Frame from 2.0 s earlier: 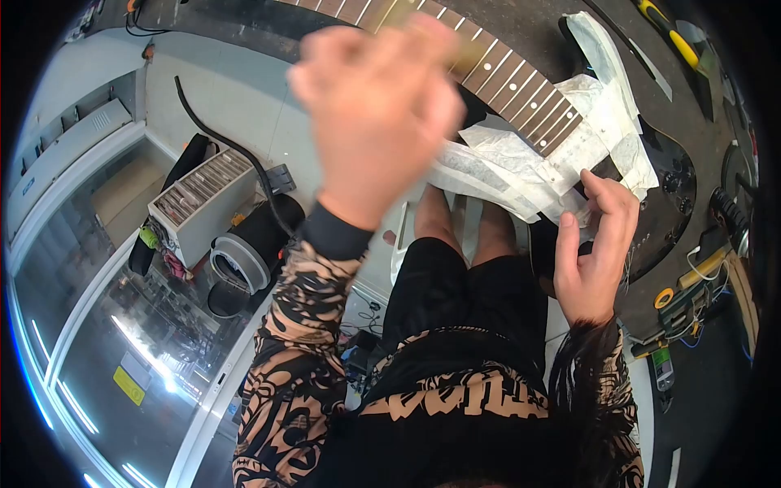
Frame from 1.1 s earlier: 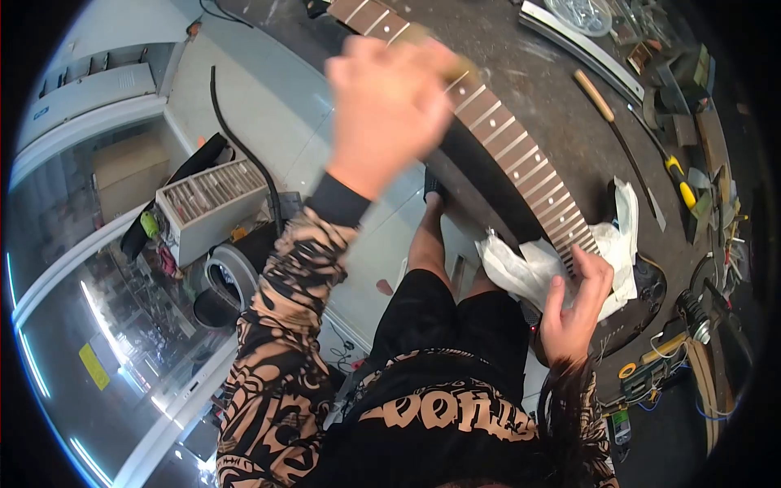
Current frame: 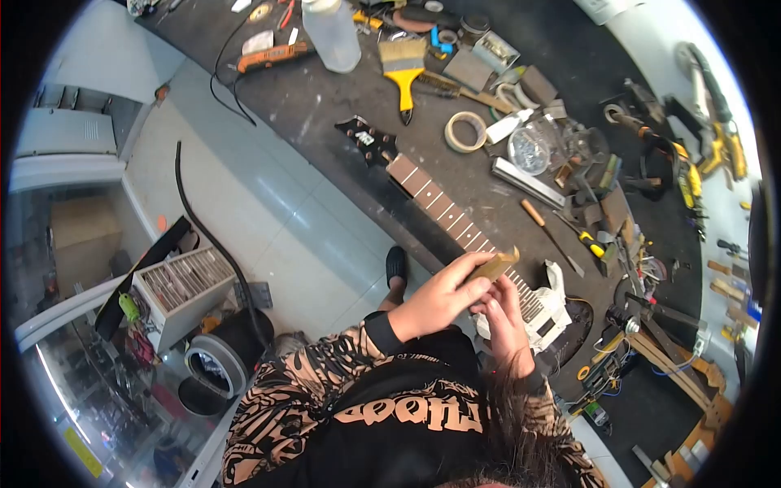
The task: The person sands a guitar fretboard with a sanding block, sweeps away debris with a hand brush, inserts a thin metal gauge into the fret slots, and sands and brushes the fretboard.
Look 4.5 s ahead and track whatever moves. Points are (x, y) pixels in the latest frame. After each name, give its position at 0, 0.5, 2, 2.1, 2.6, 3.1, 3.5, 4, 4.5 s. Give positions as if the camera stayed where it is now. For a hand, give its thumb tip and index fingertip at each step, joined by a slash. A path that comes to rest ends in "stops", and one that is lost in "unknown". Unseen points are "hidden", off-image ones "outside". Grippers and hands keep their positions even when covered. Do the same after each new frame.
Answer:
brown sanding block: (493, 267) (494, 88) (499, 73) stops
yellow-handled brush: (404, 71) (425, 82) (404, 161) (459, 230) (416, 189) (472, 244) (532, 319) (577, 351) (570, 350)
left hand: (484, 280)/(496, 265) (443, 51)/(435, 57) (402, 168)/(405, 148) (455, 233)/(465, 220) (418, 182)/(421, 166) (467, 232)/(473, 214) (525, 304)/(532, 286) (565, 333)/(566, 319) (554, 339)/(550, 325)
right hand: (488, 300)/(490, 272) (509, 125)/(495, 134) (513, 346)/(518, 332) (509, 354)/(511, 342) (499, 355)/(498, 345) (514, 357)/(514, 345) (510, 358)/(512, 345) (509, 365)/(512, 355) (510, 375)/(512, 365)

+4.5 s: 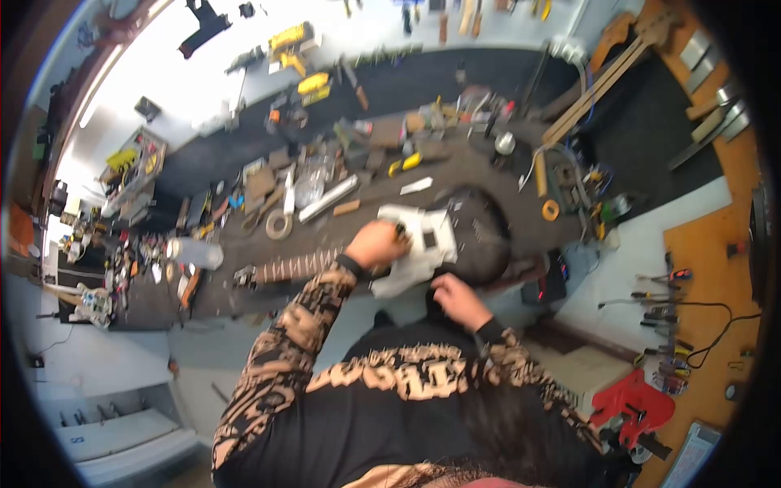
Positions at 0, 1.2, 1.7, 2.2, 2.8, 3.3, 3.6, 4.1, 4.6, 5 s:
yellow-handled brush: (399, 235) (326, 249) (346, 247) (302, 263) (231, 286) (253, 293) (244, 280) (248, 279) (380, 241) (384, 248)
left hand: (404, 243)/(396, 240) (331, 255)/(326, 247) (352, 249)/(347, 241) (300, 259)/(300, 251) (230, 281)/(230, 275) (254, 291)/(258, 286) (248, 275)/(247, 267) (250, 278)/(248, 268) (388, 242)/(387, 234) (392, 248)/(392, 243)
right hand: (436, 292)/(434, 286) (417, 278)/(413, 272) (413, 272)/(410, 267) (374, 277)/(372, 271) (312, 320)/(314, 315) (314, 323)/(317, 318) (319, 321)/(322, 317) (358, 301)/(356, 299) (427, 267)/(424, 265) (426, 267)/(423, 266)

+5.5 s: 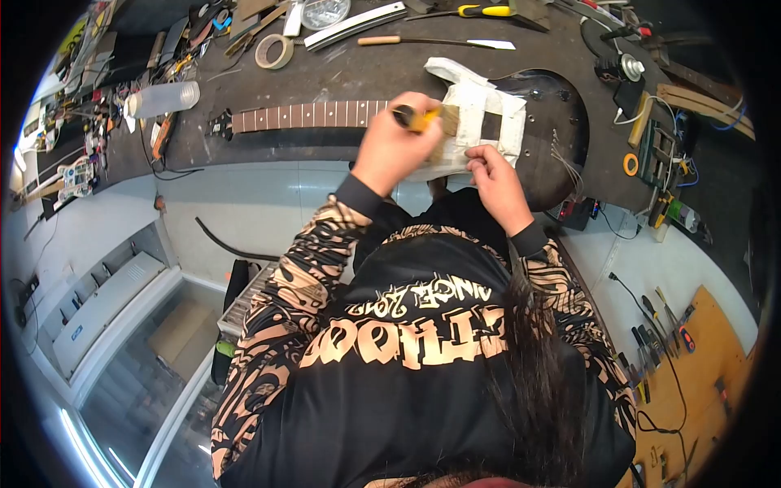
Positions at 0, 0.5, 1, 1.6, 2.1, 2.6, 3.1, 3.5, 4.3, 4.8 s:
yellow-handled brush: (427, 121) (441, 118) (416, 128) (267, 132) (238, 127) (291, 156) (216, 149) (236, 137) (394, 116) (404, 140)
left hand: (436, 121)/(431, 109) (437, 123)/(435, 108) (411, 134)/(408, 115) (252, 137)/(248, 126) (213, 138)/(210, 129) (256, 165)/(262, 155) (182, 153)/(182, 146) (207, 140)/(204, 135) (399, 116)/(399, 106) (422, 145)/(420, 139)
right hand: (473, 163)/(469, 157) (469, 148)/(462, 142) (461, 151)/(453, 131) (379, 158)/(374, 118) unknown

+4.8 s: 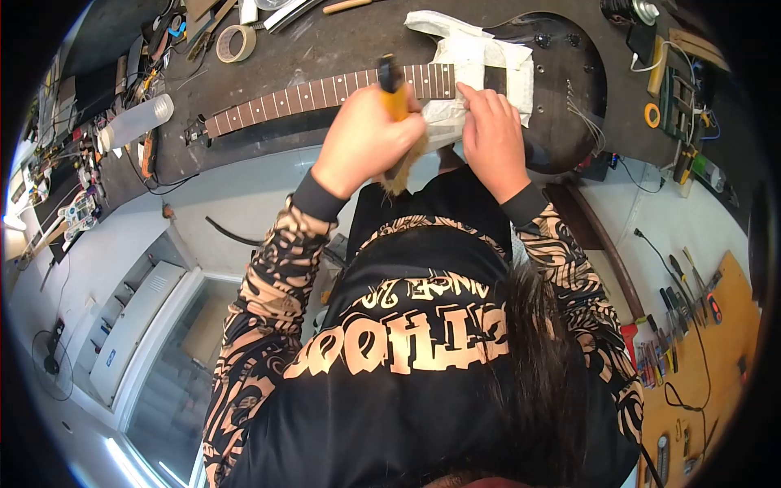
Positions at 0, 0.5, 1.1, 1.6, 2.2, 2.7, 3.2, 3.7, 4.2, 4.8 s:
yellow-handled brush: (397, 110) (293, 126) (270, 132) (331, 101) (405, 84) (253, 59) (285, 65) (272, 68) stops
thin metal gauge: hidden hidden hidden hidden hidden outside (473, 23) (466, 61) (457, 102) (451, 101)
left hand: (414, 117)/(411, 110) (287, 115)/(292, 94) (259, 126)/(262, 103) (343, 92)/(351, 77) (417, 84)/(421, 75) (251, 65)/(249, 53) (277, 60)/(285, 39) unknown
right hand: (471, 120)/(459, 86) (432, 121)/(434, 83) (430, 124)/(438, 96) (453, 140)/(453, 124) (454, 134)/(455, 116) outside outside unknown

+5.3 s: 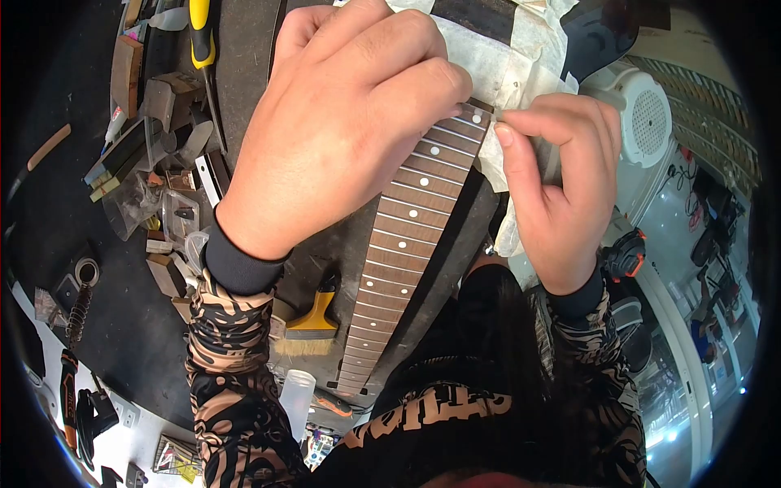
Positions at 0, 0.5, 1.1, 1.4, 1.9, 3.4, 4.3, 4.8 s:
thin metal gauge: (481, 106) (481, 108) (471, 110) (466, 102) (461, 107) (457, 112) (451, 102) (422, 75)
left hand: (432, 110)/(452, 94) (433, 113)/(450, 100) (416, 101)/(431, 87) (403, 97)/(418, 77) (402, 109)/(415, 90) (403, 115)/(414, 93) (394, 105)/(400, 87) (354, 77)/(351, 65)
right hand: (502, 131)/(508, 121) (500, 133)/(506, 126) (504, 130)/(511, 119) (498, 124)/(507, 111) (491, 125)/(495, 117) (491, 130)/(494, 121) (487, 124)/(488, 115) (527, 120)/(536, 82)

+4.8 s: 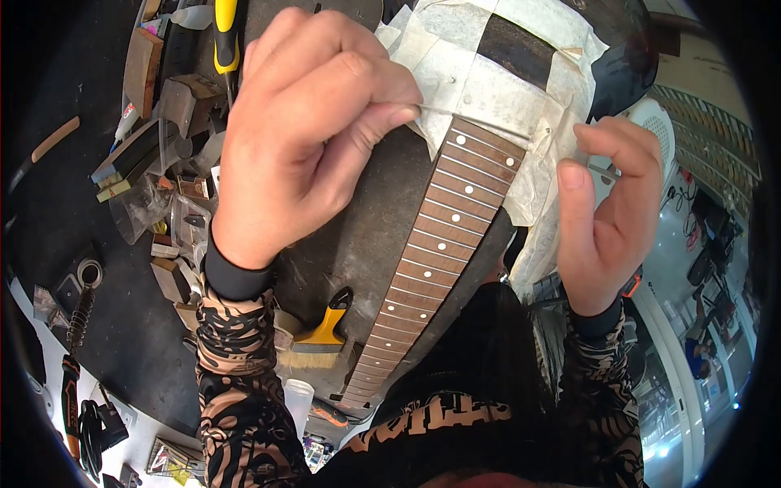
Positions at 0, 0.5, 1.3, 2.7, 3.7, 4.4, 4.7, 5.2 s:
thin metal gauge: (470, 120) (503, 171) (504, 169) (492, 164) (483, 161) stops
left hand: (400, 111)/(402, 101) (451, 167)/(465, 152) (457, 167)/(469, 151) (444, 157)/(456, 146) (433, 157)/(442, 146) stops
right hand: (555, 166)/(570, 133) (526, 186)/(538, 180) (519, 187)/(532, 184) (520, 178)/(527, 174) (508, 180)/(515, 176) stops

